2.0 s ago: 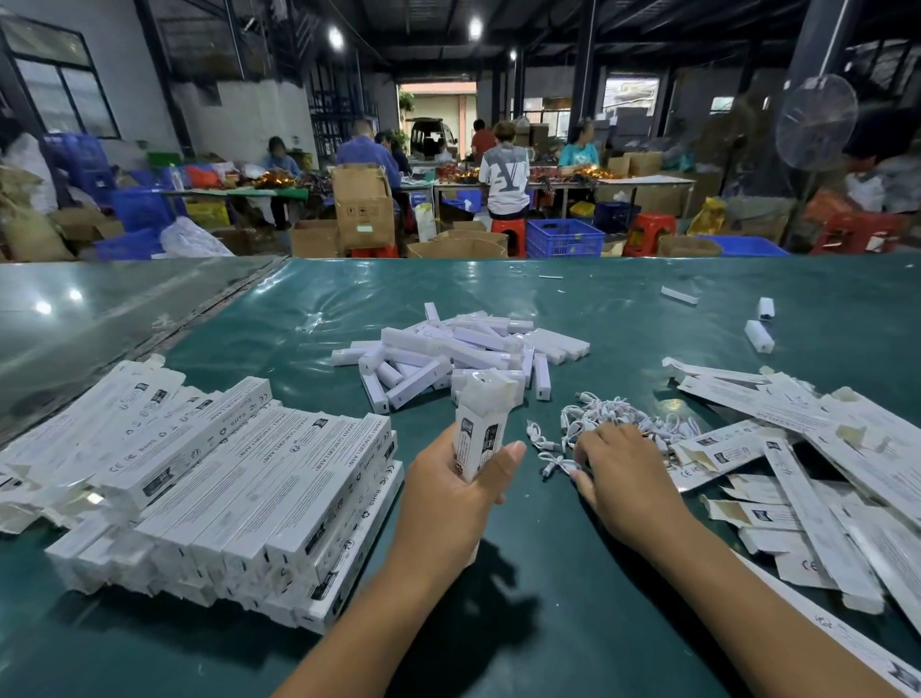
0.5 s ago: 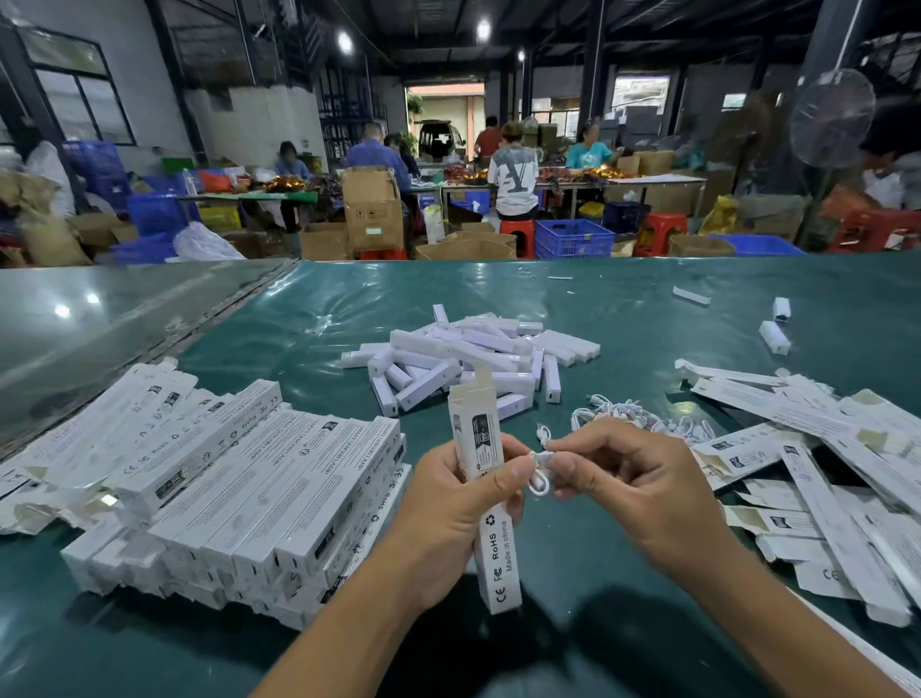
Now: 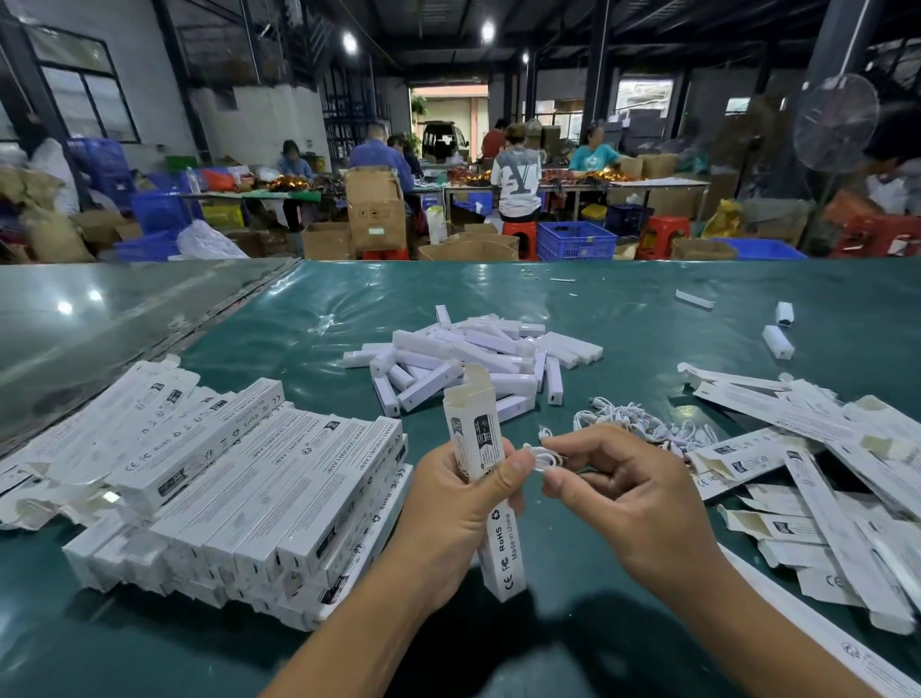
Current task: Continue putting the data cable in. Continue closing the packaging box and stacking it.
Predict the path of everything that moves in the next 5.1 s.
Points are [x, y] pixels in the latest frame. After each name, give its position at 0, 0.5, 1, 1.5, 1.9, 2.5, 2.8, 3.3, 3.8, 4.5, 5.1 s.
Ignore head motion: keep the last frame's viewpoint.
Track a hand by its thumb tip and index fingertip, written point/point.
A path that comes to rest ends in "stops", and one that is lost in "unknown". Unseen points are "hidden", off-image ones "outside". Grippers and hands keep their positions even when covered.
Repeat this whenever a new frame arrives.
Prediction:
white packaging box: [486, 489] [520, 475] [531, 485] [525, 474] [514, 458] [520, 468] [523, 471] [535, 504] [560, 515] [563, 521] [559, 522]
coiled white data cable: [543, 458] [572, 433] [565, 443] hidden hidden hidden hidden hidden hidden hidden hidden
left hand: [545, 458]/[531, 464] [555, 482]/[548, 481] [559, 492]/[556, 480] [554, 481]/[548, 476] [560, 465]/[551, 459] [556, 476]/[531, 419] [554, 466]/[536, 426] [549, 455]/[545, 414] [587, 478]/[576, 439] [603, 497]/[562, 445] [581, 485]/[564, 443]
right hand: [539, 471]/[543, 440] [587, 451]/[581, 427] [582, 443]/[575, 442] [562, 460]/[537, 454] [582, 458]/[559, 432] [559, 478]/[546, 423] [572, 472]/[551, 424] [594, 442]/[578, 396] [605, 425]/[553, 423] [581, 442]/[555, 424] [579, 463]/[570, 418]

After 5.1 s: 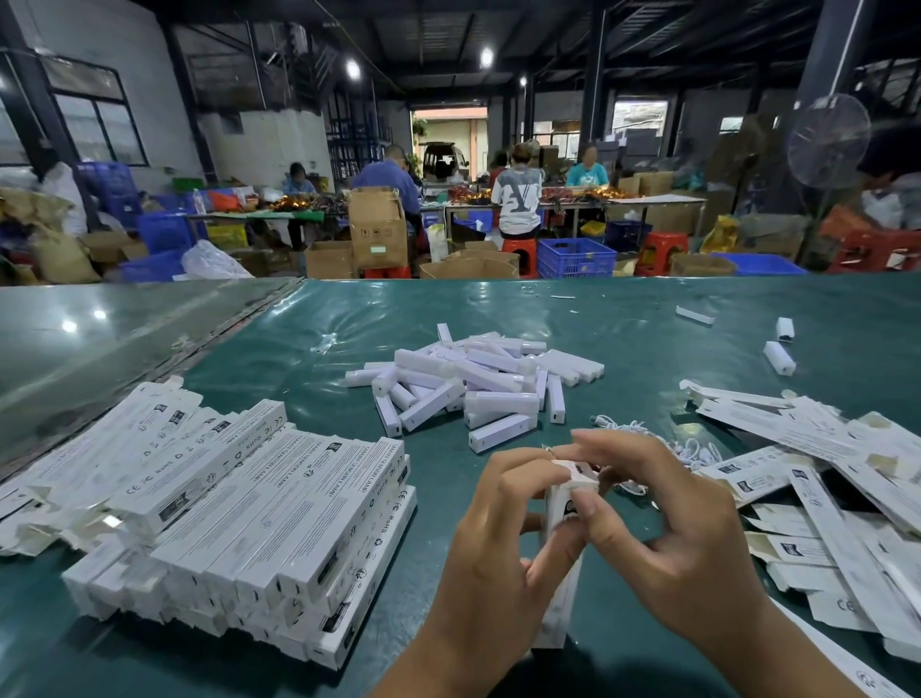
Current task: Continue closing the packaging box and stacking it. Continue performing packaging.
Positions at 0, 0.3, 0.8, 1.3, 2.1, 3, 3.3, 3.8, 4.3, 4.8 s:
white packaging box: [563, 550] [556, 547] [580, 509] [564, 506] [227, 456] [229, 467] stops
white packaging box: [835, 652] [835, 652] [835, 652] [835, 652] [835, 652] [575, 570] [521, 465] [524, 469] [529, 487] [535, 501]
left hand: [584, 508]/[566, 466] [581, 502]/[551, 460] [571, 533]/[559, 513] [573, 520]/[557, 489] [254, 450]/[190, 445] [613, 554]/[605, 519] [526, 477]/[504, 504] [537, 491]/[520, 484] [537, 502]/[524, 483] [552, 518]/[540, 490]
right hand: [582, 486]/[572, 441] [579, 492]/[564, 459] [642, 453]/[622, 458] [608, 442]/[576, 434] [602, 448]/[593, 456] [574, 477]/[574, 475] [616, 475]/[630, 466] [630, 456]/[613, 435] [592, 464]/[572, 429] [582, 465]/[583, 451]

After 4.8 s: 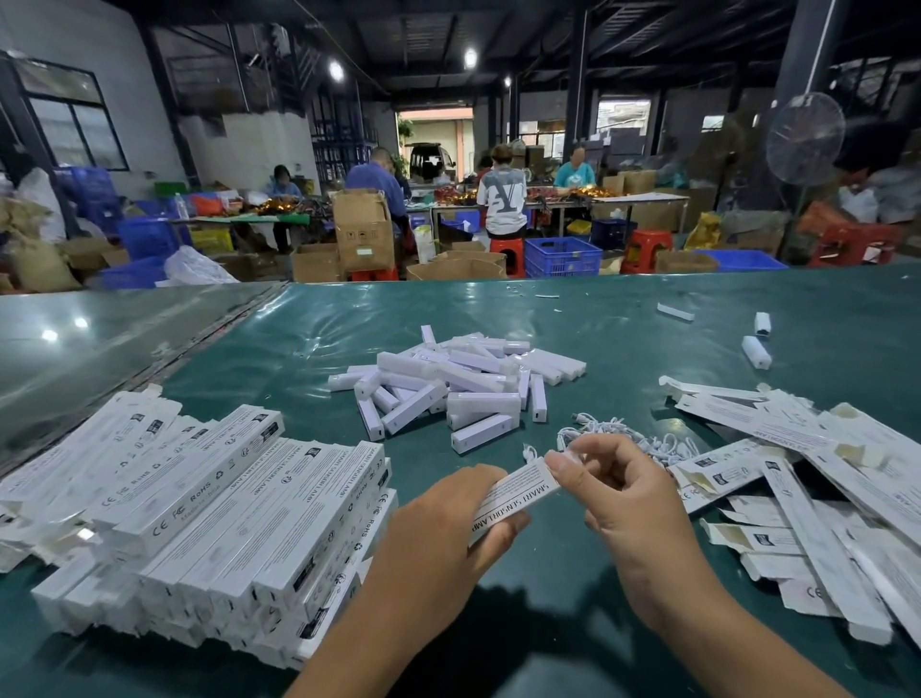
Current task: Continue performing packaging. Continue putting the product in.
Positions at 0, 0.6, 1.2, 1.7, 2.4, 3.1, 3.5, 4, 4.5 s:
white packaging box: [504, 501] [497, 508] [496, 509] [475, 581] [441, 511] [480, 477] [459, 475] [461, 476] [506, 500]
white stick-shaped product: [484, 404] [484, 404] [484, 404] [484, 404] [484, 404] [545, 396] [554, 447] [552, 506] [641, 437]
left hand: [527, 517]/[517, 490] [515, 516]/[504, 483] [514, 522]/[502, 493] [562, 567]/[548, 521] [440, 429]/[417, 424] [526, 488]/[503, 495] [509, 476]/[487, 469] [521, 488]/[499, 468] [524, 515]/[485, 516]
right hand: [555, 464]/[559, 449] [549, 464]/[523, 481] [545, 468]/[510, 475] [516, 466]/[501, 440] [515, 437]/[500, 439] [556, 397]/[551, 400] [565, 445]/[542, 429] [521, 500]/[512, 496] [632, 386]/[619, 394]

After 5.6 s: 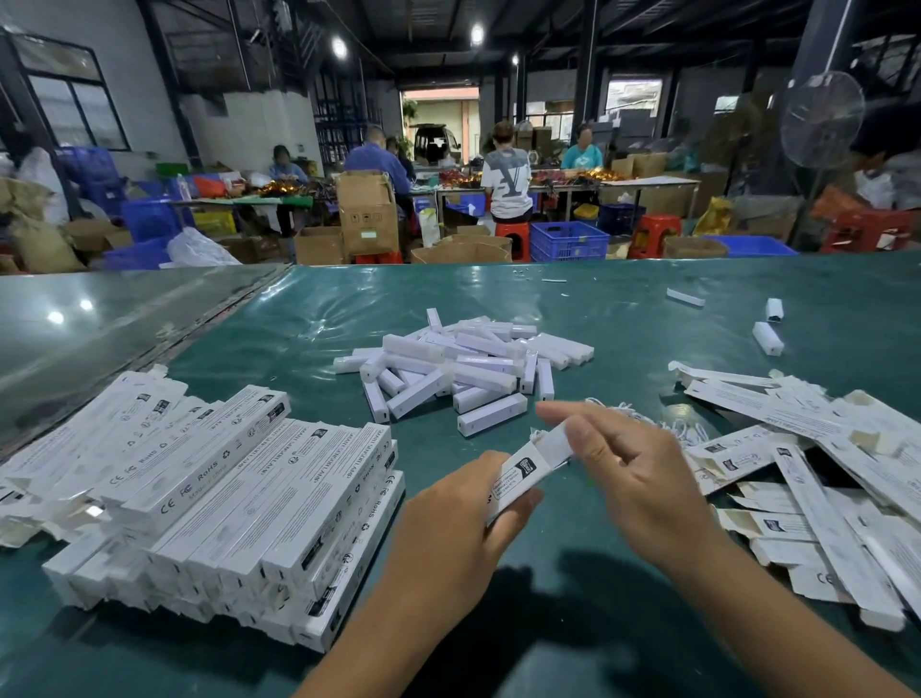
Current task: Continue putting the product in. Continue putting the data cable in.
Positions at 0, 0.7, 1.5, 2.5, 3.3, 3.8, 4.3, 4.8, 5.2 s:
white packaging box: [518, 478] [475, 453] [471, 479] [477, 489] [522, 474] [521, 476] [510, 469] [507, 500] [525, 516]
coiled white data cable: hidden [601, 453] [555, 444] [533, 488] [571, 429] hidden hidden hidden hidden
left hand: [540, 488]/[520, 481] [512, 462]/[501, 455] [520, 462]/[514, 471] [536, 482]/[522, 481] [544, 486]/[533, 504] [541, 484]/[527, 501] [540, 475]/[522, 487] [536, 471]/[522, 425] [571, 502]/[506, 441]
right hand: [568, 419]/[535, 395] [597, 463]/[604, 446] [573, 442]/[569, 447] [537, 507]/[525, 480] [576, 439]/[568, 428] [559, 440]/[529, 435] [563, 437]/[539, 427] [575, 414]/[550, 404] [542, 440]/[527, 443]

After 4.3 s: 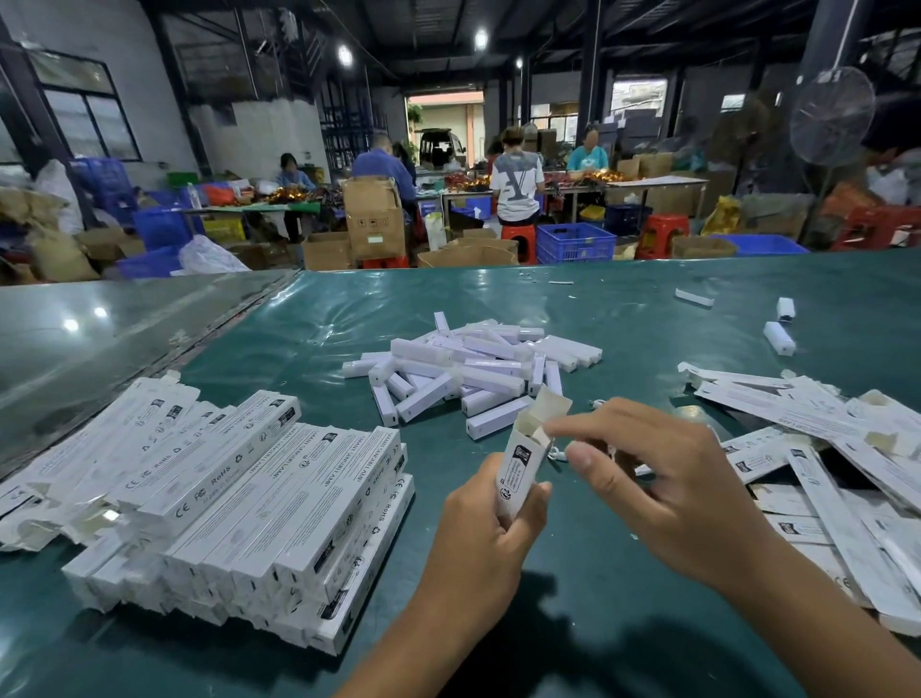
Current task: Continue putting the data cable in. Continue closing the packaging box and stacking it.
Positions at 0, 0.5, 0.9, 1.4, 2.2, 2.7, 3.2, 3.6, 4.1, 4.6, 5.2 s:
white packaging box: [520, 472] [517, 503] [535, 519] [533, 520] [557, 485] [558, 493] [255, 437] [246, 462] [244, 469] stops
white packaging box: hidden hidden hidden hidden [750, 455] [750, 455] [750, 455] [750, 455] [777, 453] [770, 449] [689, 411]
left hand: [551, 478]/[532, 490] [546, 474]/[532, 428] [582, 505]/[515, 444] [577, 499]/[530, 428] [546, 509]/[541, 483] [554, 519]/[542, 484] [274, 436]/[239, 429] [268, 442]/[198, 421] [551, 541]/[549, 504] [537, 511]/[533, 495] [531, 505]/[527, 494]
right hand: [573, 440]/[548, 430] [585, 417]/[559, 406] [551, 443]/[537, 446] [551, 440]/[532, 434] [618, 442]/[600, 440] [609, 415]/[599, 463] [608, 407]/[577, 437] [575, 469]/[588, 484] [743, 477]/[722, 463] [681, 465]/[693, 438] [710, 407]/[697, 406]

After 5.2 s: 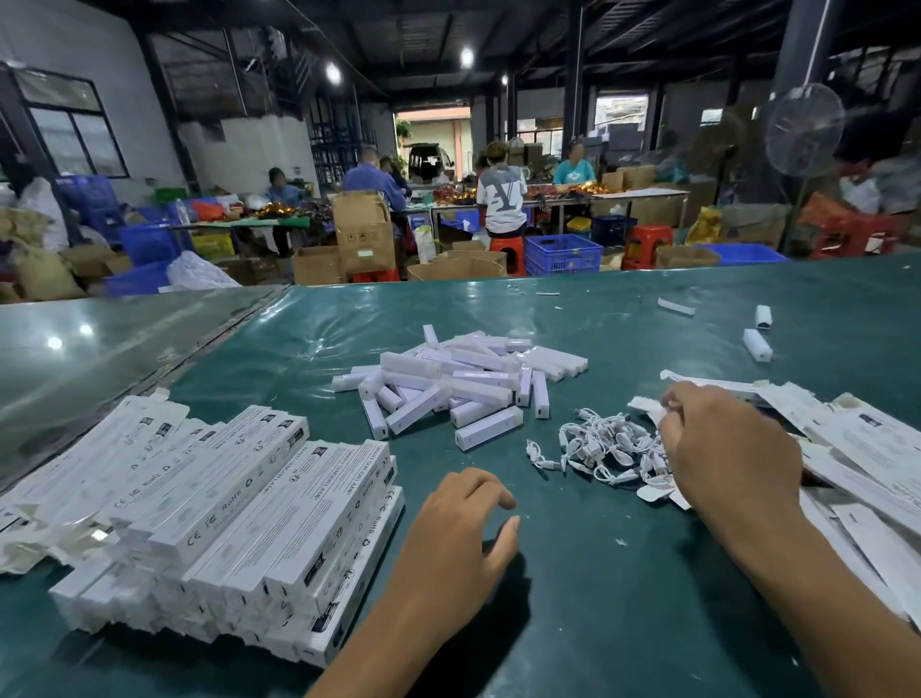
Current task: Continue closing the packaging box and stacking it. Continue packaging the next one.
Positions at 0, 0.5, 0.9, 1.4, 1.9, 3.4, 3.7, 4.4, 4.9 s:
white packaging box: [665, 417] [509, 523] [490, 463] [490, 471] [501, 480] [476, 560] [531, 483] [458, 517] [496, 475]
white stick-shaped product: [479, 391] [479, 391] [479, 391] [479, 391] [479, 391] [479, 391] [479, 391] [479, 384] [597, 421]
left hand: [518, 513]/[514, 502] [514, 519]/[524, 503] [523, 492]/[505, 471] [526, 491]/[490, 470] [526, 493]/[504, 466] [526, 573]/[531, 519] [539, 512]/[493, 422] [526, 491]/[503, 463] [519, 487]/[495, 492]
right hand: [687, 413]/[675, 413] [546, 507]/[507, 502] [576, 448]/[551, 439] [562, 457]/[539, 423] [552, 437]/[550, 424] [523, 445]/[505, 405] [606, 447]/[571, 407] [502, 415]/[504, 408] [624, 388]/[604, 410]

